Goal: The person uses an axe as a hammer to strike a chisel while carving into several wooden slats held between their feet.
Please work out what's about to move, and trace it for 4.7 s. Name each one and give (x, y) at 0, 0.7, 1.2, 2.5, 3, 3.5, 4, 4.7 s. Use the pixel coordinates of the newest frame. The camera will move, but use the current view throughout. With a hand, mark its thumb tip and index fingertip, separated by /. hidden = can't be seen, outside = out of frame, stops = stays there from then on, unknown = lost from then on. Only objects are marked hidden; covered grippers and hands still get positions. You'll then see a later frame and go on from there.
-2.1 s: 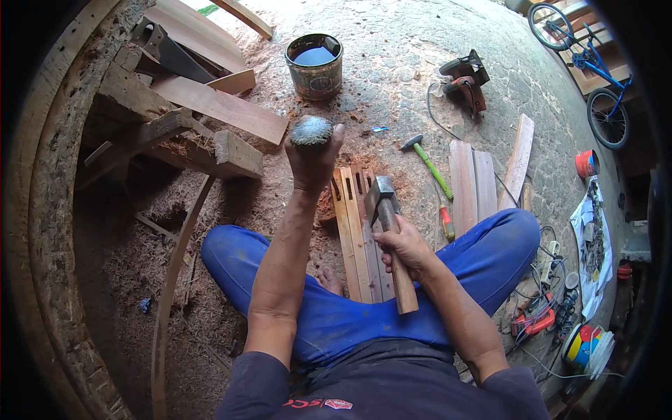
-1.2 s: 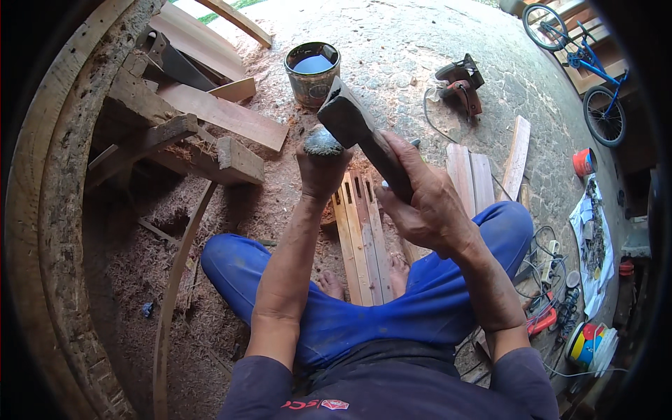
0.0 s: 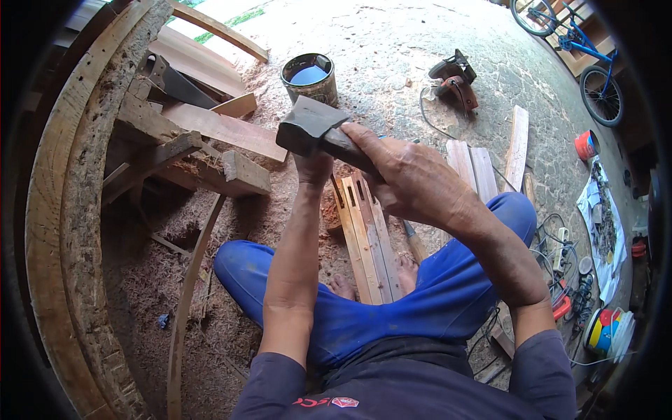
axe with wooden handle: (346, 148) (336, 109) (339, 148) (343, 105) (352, 159) (357, 164) (345, 145) (358, 151)
long chisel with mushroomed handle end: (316, 157) (314, 135) (315, 161) (320, 142) (320, 171) (330, 178) (317, 160) (325, 165)
left hand: (339, 133)/(335, 126) (337, 129)/(333, 124) (337, 133)/(330, 125) (343, 139)/(340, 137) (349, 145)/(341, 133) (352, 149)/(340, 137) (337, 141)/(336, 145) (344, 144)/(334, 136)
right hand: (376, 166)/(362, 132) (368, 139)/(346, 86) (372, 163)/(348, 124) (378, 141)/(355, 88) (385, 173)/(365, 135) (390, 180)/(363, 144) (378, 146)/(353, 115) (384, 166)/(362, 137)

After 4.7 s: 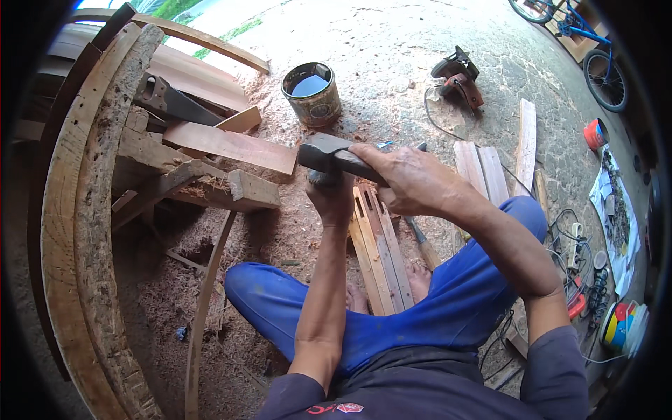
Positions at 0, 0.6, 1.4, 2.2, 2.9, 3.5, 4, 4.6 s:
axe with wooden handle: (357, 166) (418, 195) (418, 193) (380, 206) (412, 173) (415, 172) (421, 170) (396, 184)
long chisel with mushroomed handle end: (327, 181) (328, 157) (329, 161) (262, 148) (312, 162) (306, 164) (313, 163) (318, 167)
left hand: (344, 158)/(334, 150) (332, 120)/(333, 126) (330, 128)/(329, 136) (278, 123)/(276, 130) (339, 152)/(329, 159) (328, 152)/(324, 159) (338, 153)/(332, 162) (337, 161)/(332, 167)
right hand: (385, 180)/(360, 152) (413, 217)/(413, 171) (409, 217)/(412, 174) (401, 214)/(396, 203) (396, 189)/(399, 169) (399, 188)/(402, 168) (406, 189)/(407, 169) (397, 212)/(395, 166)

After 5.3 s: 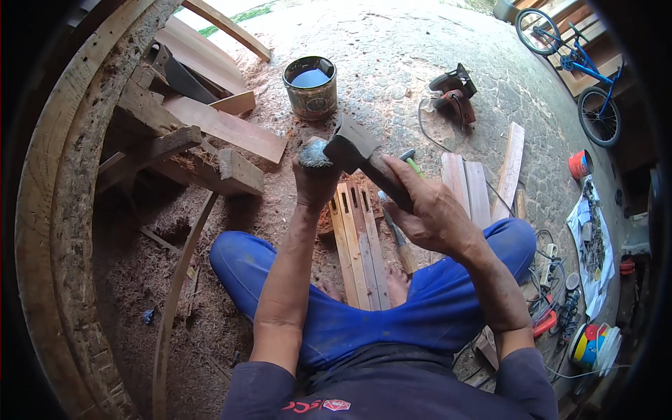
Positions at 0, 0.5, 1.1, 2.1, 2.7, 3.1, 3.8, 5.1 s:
axe with wooden handle: (382, 175) (347, 173) (340, 157) (352, 74) (353, 70) (340, 172) (338, 163) (347, 150)
long chisel with mushroomed handle end: (315, 157) (313, 179) (314, 166) (314, 157) (312, 149) (311, 177) (317, 175) (315, 168)
left hand: (342, 155)/(338, 150) (344, 159)/(334, 147) (340, 147)/(330, 137) (336, 147)/(328, 146) (335, 146)/(332, 146) (339, 151)/(333, 140) (339, 147)/(334, 138) (336, 142)/(331, 137)
right hand: (392, 205)/(390, 154) (379, 196)/(362, 156) (378, 182)/(360, 150) (376, 129)/(363, 59) (376, 128)/(362, 56) (376, 190)/(359, 150) (373, 186)/(352, 147) (377, 173)/(358, 129)

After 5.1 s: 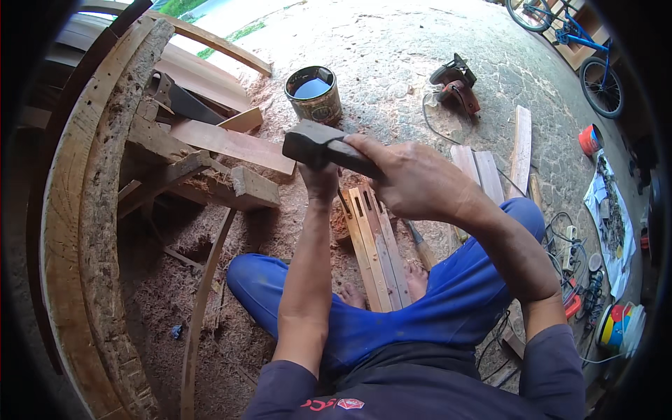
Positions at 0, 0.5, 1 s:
axe with wooden handle: (349, 157) (358, 174) (351, 159)
long chisel with mushroomed handle end: (326, 176) (333, 193) (326, 174)
left hand: (342, 149)/(338, 145) (353, 163)/(343, 153) (346, 154)/(343, 148)
right hand: (380, 176)/(357, 137) (390, 184)/(368, 158) (383, 170)/(358, 146)

